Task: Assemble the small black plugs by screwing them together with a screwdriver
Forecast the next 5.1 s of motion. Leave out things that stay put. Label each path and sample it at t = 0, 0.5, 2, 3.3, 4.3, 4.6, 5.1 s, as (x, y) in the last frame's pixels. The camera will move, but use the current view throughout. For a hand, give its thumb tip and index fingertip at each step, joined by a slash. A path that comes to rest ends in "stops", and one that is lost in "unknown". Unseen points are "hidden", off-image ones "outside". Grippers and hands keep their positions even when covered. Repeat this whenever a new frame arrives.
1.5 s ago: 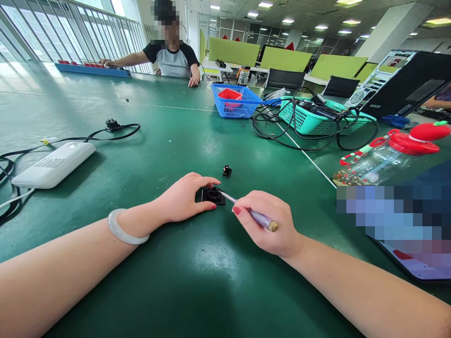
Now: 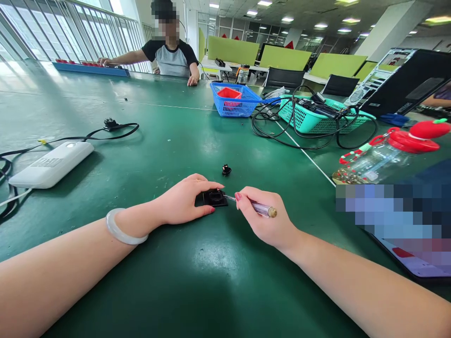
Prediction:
clear-handled screwdriver: (250, 205) (260, 199) (244, 223) (246, 224) (249, 224) (251, 216) (255, 214)
black rectangular plug frame: (206, 198) (209, 198) (208, 196) (214, 198) (214, 198) (214, 198) (223, 192)
left hand: (214, 208)/(224, 187) (216, 209)/(223, 185) (215, 210)/(221, 186) (217, 208)/(223, 192) (218, 208)/(221, 194) (218, 207)/(221, 194) (219, 200)/(222, 185)
right hand: (238, 193)/(244, 212) (248, 186)/(254, 210) (231, 221)/(236, 234) (232, 217)/(238, 232) (235, 217)/(245, 235) (237, 208)/(247, 229) (243, 207)/(247, 227)

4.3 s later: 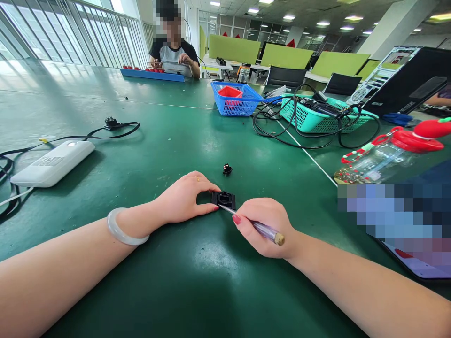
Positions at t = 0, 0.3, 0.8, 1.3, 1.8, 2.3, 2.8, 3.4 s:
clear-handled screwdriver: (250, 223) (252, 215) (256, 214) (254, 202) (248, 193) (253, 183) (249, 185) (260, 179)
black square plug body: (225, 199) (224, 198) (223, 198) (223, 198) (223, 198) (222, 200) (206, 194) (208, 207)
black rectangular plug frame: (215, 197) (215, 197) (224, 191) (205, 182) (203, 189) hidden hidden hidden
small black plug insert: (227, 169) (227, 169) (227, 169) (227, 169) (227, 169) (226, 169) (220, 184) hidden
left hand: (219, 207)/(222, 194) (219, 207)/(222, 194) (220, 200)/(222, 184) (209, 187)/(208, 173) (208, 194)/(208, 183) (218, 214)/(230, 190) (213, 198)/(217, 186) (220, 213)/(225, 207)
right hand: (236, 216)/(246, 235) (238, 208)/(248, 229) (244, 206)/(248, 226) (245, 200)/(240, 210) (241, 195)/(234, 197) (251, 181)/(246, 185) (249, 176)/(244, 187) (268, 170)/(257, 183)

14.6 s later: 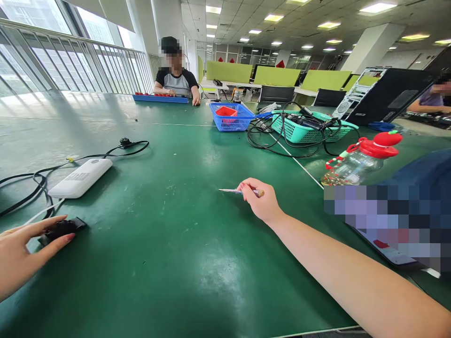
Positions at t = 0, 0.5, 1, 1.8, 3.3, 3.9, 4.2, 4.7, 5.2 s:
clear-handled screwdriver: (242, 192) (241, 192) (241, 193) (238, 218) (243, 196) (233, 224) (239, 209) (242, 202) (234, 222)
black square plug body: (76, 224) (76, 224) (139, 215) (206, 187) (200, 190) stops
right hand: (242, 185)/(239, 194) (242, 185)/(239, 195) (240, 188)/(237, 196) (234, 219)/(232, 225) (240, 185)/(240, 203) (220, 223)/(227, 229) (230, 204)/(234, 216) (234, 197)/(236, 212) (220, 234)/(228, 228)

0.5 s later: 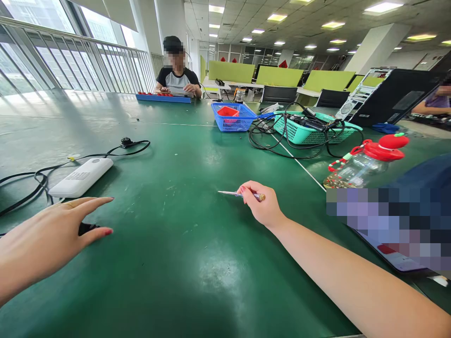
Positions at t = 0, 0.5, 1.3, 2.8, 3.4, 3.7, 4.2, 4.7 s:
clear-handled screwdriver: (242, 194) (241, 196) (239, 222) (243, 199) (233, 228) (240, 212) (242, 206) (234, 226)
black square plug body: (87, 228) (137, 218) (206, 192) (201, 195) stops
right hand: (243, 188)/(239, 198) (241, 190)/(237, 199) (234, 223)/(232, 229) (241, 188)/(240, 206) (220, 227)/(227, 233) (230, 207)/(234, 219) (234, 200)/(236, 215) (219, 239)/(228, 232)

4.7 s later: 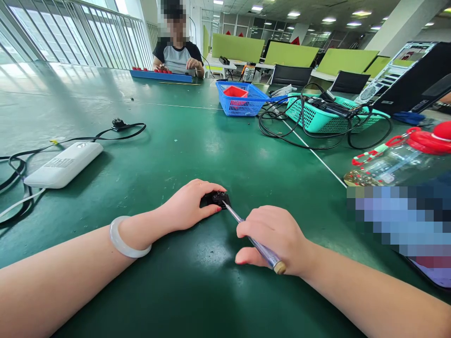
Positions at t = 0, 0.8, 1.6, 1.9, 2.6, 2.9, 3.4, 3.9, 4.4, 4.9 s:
clear-handled screwdriver: (253, 237) (264, 216) (259, 232) (255, 233) (252, 230) (253, 229) (254, 214) (272, 202) (268, 205) (263, 201)
black square plug body: (216, 200) (216, 200) (216, 199) (216, 200) (215, 200) (216, 199) (217, 199) (222, 206) stops
small black plug insert: hidden hidden hidden hidden (221, 193) (220, 193) (223, 187) (212, 172) stops
left hand: (219, 207)/(226, 193) (220, 206)/(226, 193) (219, 207)/(226, 193) (220, 207)/(227, 193) (219, 206)/(226, 189) (219, 206)/(226, 189) (221, 207)/(225, 183) (224, 216)/(228, 196) (226, 220)/(231, 195) (226, 208)/(222, 204)
right hand: (236, 258)/(243, 242) (263, 212)/(255, 224) (260, 231)/(252, 242) (252, 233)/(246, 241) (247, 229)/(242, 236) (249, 227)/(242, 233) (249, 214)/(243, 219) (266, 195)/(259, 205) (260, 198)/(255, 212) (256, 194)/(257, 199)

